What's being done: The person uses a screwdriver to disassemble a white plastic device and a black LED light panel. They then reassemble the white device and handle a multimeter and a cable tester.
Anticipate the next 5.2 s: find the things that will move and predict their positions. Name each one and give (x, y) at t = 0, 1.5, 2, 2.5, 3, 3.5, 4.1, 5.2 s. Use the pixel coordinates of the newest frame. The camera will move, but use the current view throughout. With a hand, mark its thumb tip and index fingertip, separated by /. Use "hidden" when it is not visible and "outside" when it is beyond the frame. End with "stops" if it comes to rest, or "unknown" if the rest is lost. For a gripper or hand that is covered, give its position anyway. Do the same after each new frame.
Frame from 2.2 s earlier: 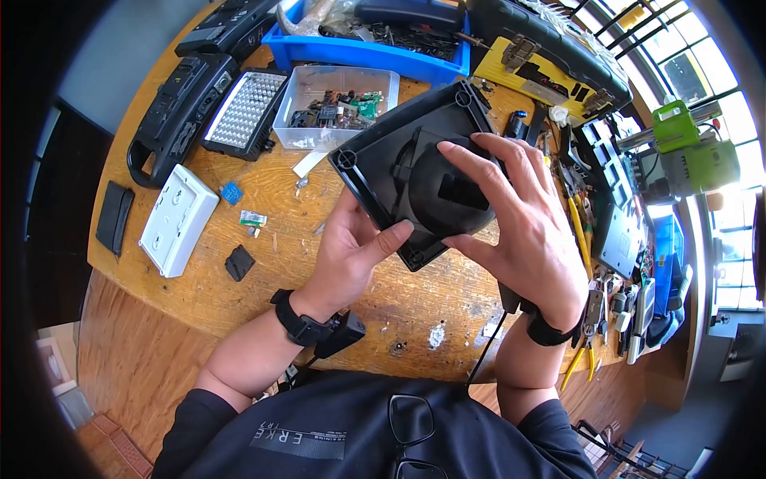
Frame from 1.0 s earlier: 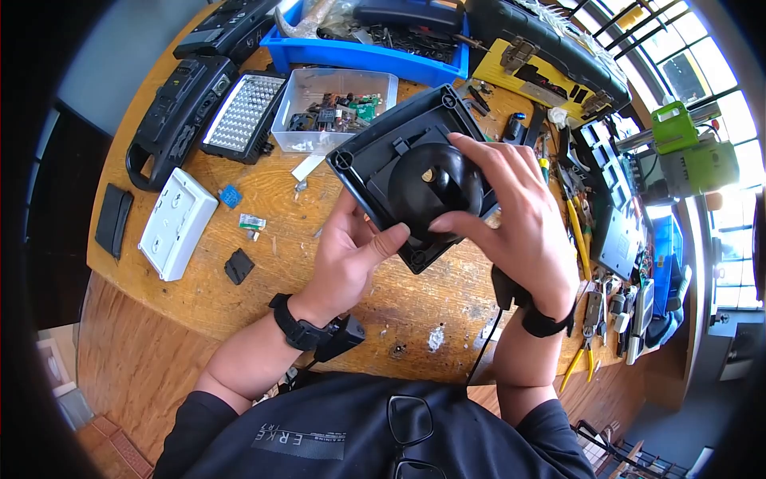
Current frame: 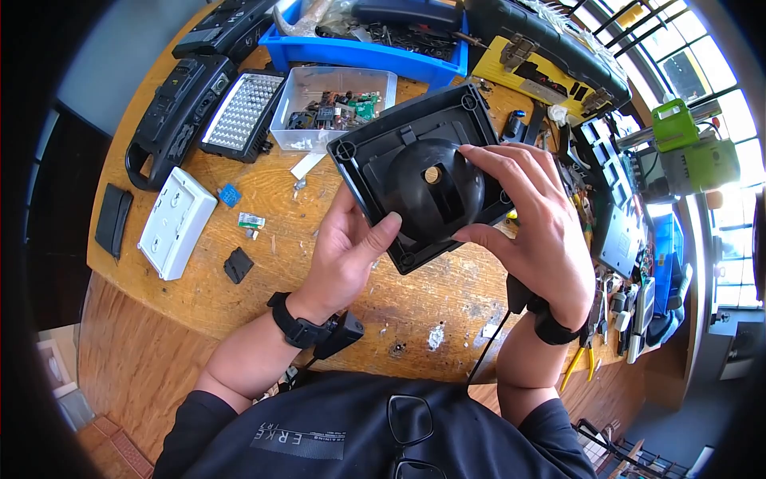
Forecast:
black square plastic stand base: (421, 177) (405, 164) (408, 165) (421, 172) stops
black dome-shaped swivel mount: (433, 189) (427, 171) (425, 171) (428, 173) (429, 175) (433, 182) (429, 176) (431, 174)
left hand: (396, 219)/(388, 164) (395, 218)/(373, 158) (392, 211)/(375, 158) (382, 203)/(382, 162) (388, 206)/(385, 161) (403, 221)/(385, 162) (400, 216)/(384, 161) (408, 230)/(387, 163)
right hand: (467, 235)/(474, 151) (433, 219)/(457, 118) (429, 219)/(456, 123) (503, 182)/(521, 138) (462, 218)/(482, 142) (433, 232)/(445, 129) (437, 224)/(459, 125) (446, 227)/(457, 193)

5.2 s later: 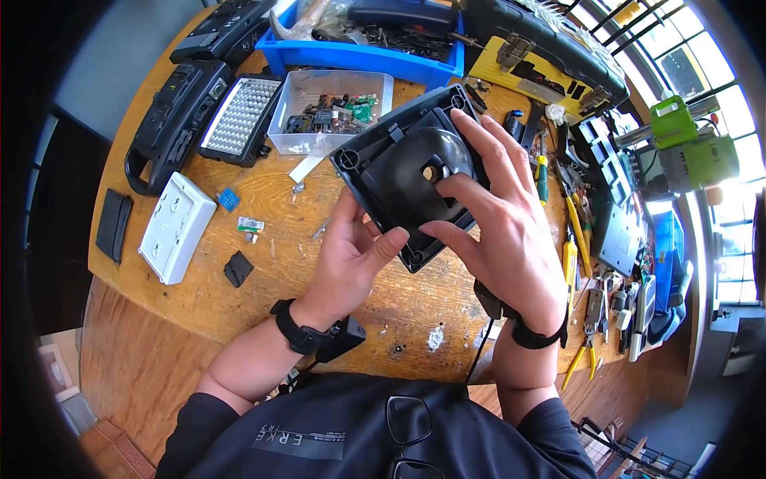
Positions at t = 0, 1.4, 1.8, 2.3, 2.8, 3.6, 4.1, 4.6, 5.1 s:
black square plastic stand base: (419, 175) (431, 209) (432, 210) (429, 206) (431, 200) (433, 211) (427, 208) (425, 203) (416, 193)
black dome-shaped swivel mount: (427, 176) (439, 216) (437, 213) (435, 212) (443, 212) (440, 220) (431, 214) stops
left hand: (404, 233)/(383, 166) (357, 193)/(387, 174) (348, 189)/(388, 169) (378, 212)/(380, 168) (400, 226)/(380, 168) (385, 214)/(388, 175) (365, 199)/(383, 169) (361, 195)/(380, 167) (367, 206)/(364, 167)
right hand: (442, 228)/(453, 194) (491, 235)/(498, 206) (530, 215)/(543, 188) (498, 209)/(519, 151) (491, 213)/(519, 147) (499, 209)/(518, 155) (514, 202)/(519, 156) (523, 210)/(525, 181) (483, 216)/(486, 195)

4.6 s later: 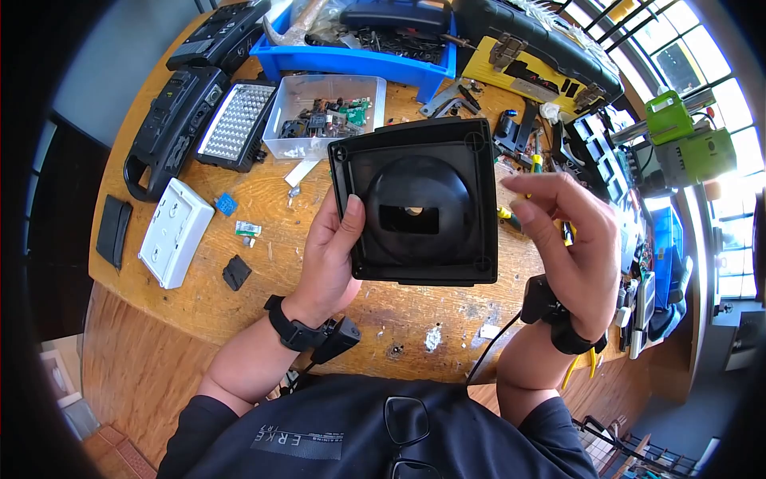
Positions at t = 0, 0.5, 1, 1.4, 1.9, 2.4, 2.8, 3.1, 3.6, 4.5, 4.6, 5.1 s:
black square plastic stand base: (418, 204) (408, 194) (408, 193) (397, 187) (306, 215) (301, 254) (307, 250) (307, 250) (301, 250) (314, 246) stops
black dome-shaped swivel mount: (418, 211) (420, 211) (420, 239) (463, 229) (476, 170) (343, 225) (320, 255) (322, 256) (323, 260) (320, 248) stops
left hand: (354, 198)/(373, 170) (359, 208)/(357, 170) (356, 205)/(360, 170) (339, 187)/(358, 161) (319, 189)/(385, 180) (384, 235)/(391, 191) (314, 207)/(405, 190) (322, 206)/(404, 190) (348, 231)/(393, 191) (296, 216)/(402, 198) (299, 210)/(402, 197) (303, 206)/(405, 198)
right hand: (514, 209)/(515, 180) (473, 216)/(477, 195) (465, 241)/(471, 234) (509, 273)/(522, 257) (506, 243)/(529, 233) (405, 295)/(407, 279) (404, 310)/(386, 289) (401, 309)/(393, 290) (388, 302)/(401, 294) (490, 203)/(495, 188) (477, 207)/(481, 192) (450, 221)/(465, 205)

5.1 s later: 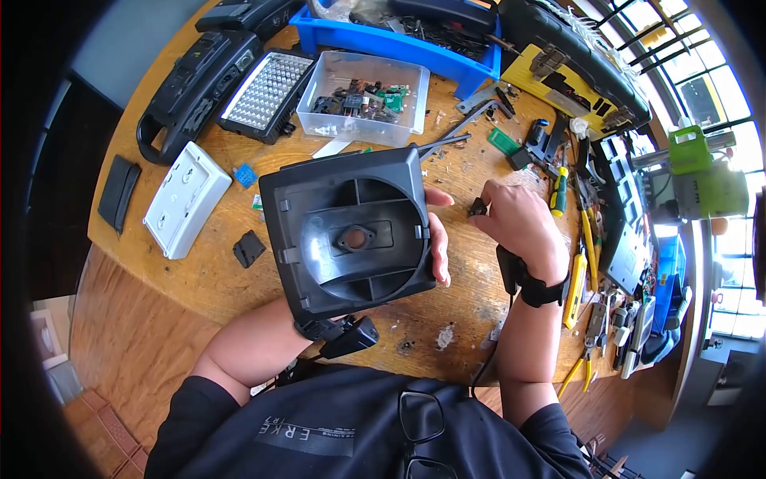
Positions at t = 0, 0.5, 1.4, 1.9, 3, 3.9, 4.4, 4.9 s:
black square plastic stand base: (347, 234) (340, 242) (353, 256) (352, 257) (351, 254) (354, 255) stops
black dome-shaped swivel mount: (358, 238) (369, 255) (385, 274) (383, 274) (378, 265) (383, 268) stops
small black diamond-shaped bracket with screws: (478, 208) (483, 223) (420, 284) (420, 279) (385, 263) (404, 263) (396, 265) (397, 266)
left hand: (346, 187)/(448, 193) (369, 206)/(449, 200) (426, 270)/(446, 227) (422, 268)/(442, 222) (416, 241)/(434, 218) (422, 257)/(442, 216) (429, 268)/(446, 218) (426, 263)/(444, 217)
right hand: (477, 221)/(493, 208) (485, 247)/(489, 209) (431, 304)/(435, 267) (429, 288)/(429, 269) (416, 275)/(405, 254) (437, 269)/(440, 255) (439, 282)/(439, 268) (441, 280)/(436, 264)

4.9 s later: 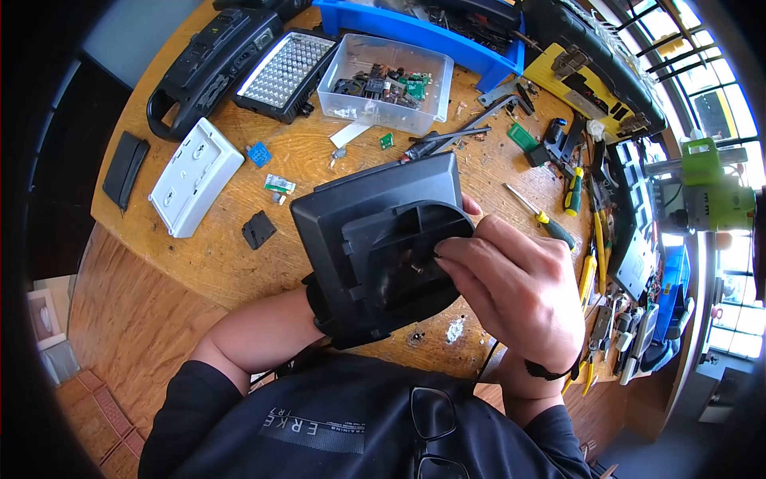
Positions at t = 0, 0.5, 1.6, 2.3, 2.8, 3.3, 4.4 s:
black dome-shaped swivel mount: (407, 257) (406, 257) (407, 257) (409, 255) (419, 253) (425, 250) (428, 249)
left hand: (448, 252)/(467, 207) (444, 232)/(465, 208) (454, 248)/(469, 216) (457, 249)/(469, 217) (444, 248)/(460, 219) (443, 262)/(459, 230) (440, 264)/(454, 229)
right hand: (465, 270)/(462, 253) (448, 267)/(448, 256) (447, 267)/(451, 259) (451, 272)/(459, 259) (426, 280)/(423, 264) (439, 285)/(430, 266) (435, 287)/(431, 268)

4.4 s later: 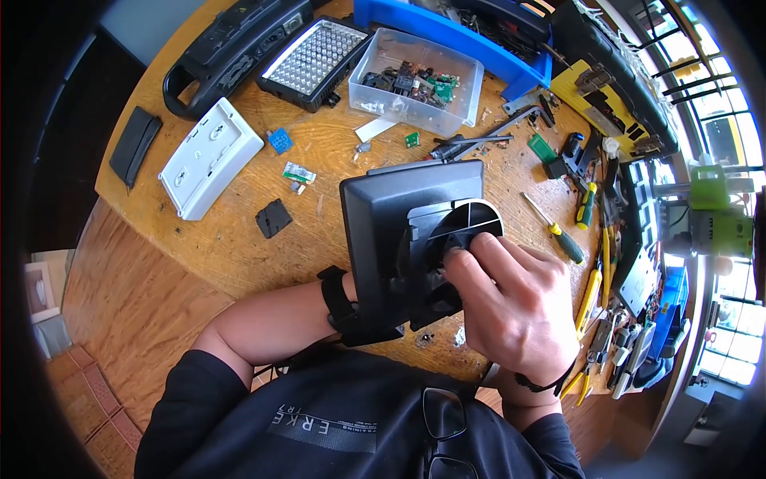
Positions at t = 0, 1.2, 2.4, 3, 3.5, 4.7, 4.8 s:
black dome-shaped swivel mount: (451, 251) (458, 256) (436, 240) (432, 236) (434, 237) (447, 264) (447, 264)
small black diamond-shaped bracket with screws: (452, 249) (450, 256) (436, 239) (432, 235) (433, 237) (446, 264) (445, 264)
long screwdriver with green and yellow handle: (555, 229) (555, 229) (555, 229) (554, 232) (635, 185) (580, 294) (580, 294)
left hand: (463, 268)/(478, 234) (470, 265)/(485, 219) (430, 188)/(487, 215) (443, 193)/(492, 215) (443, 190)/(491, 214) (440, 204)/(479, 231) (437, 204)/(476, 230)
right hand: (461, 290)/(461, 271) (466, 285)/(471, 274) (590, 223)/(600, 215) (565, 252)/(573, 241) (623, 213)/(627, 205) (598, 354)/(659, 280) (599, 354)/(659, 282)

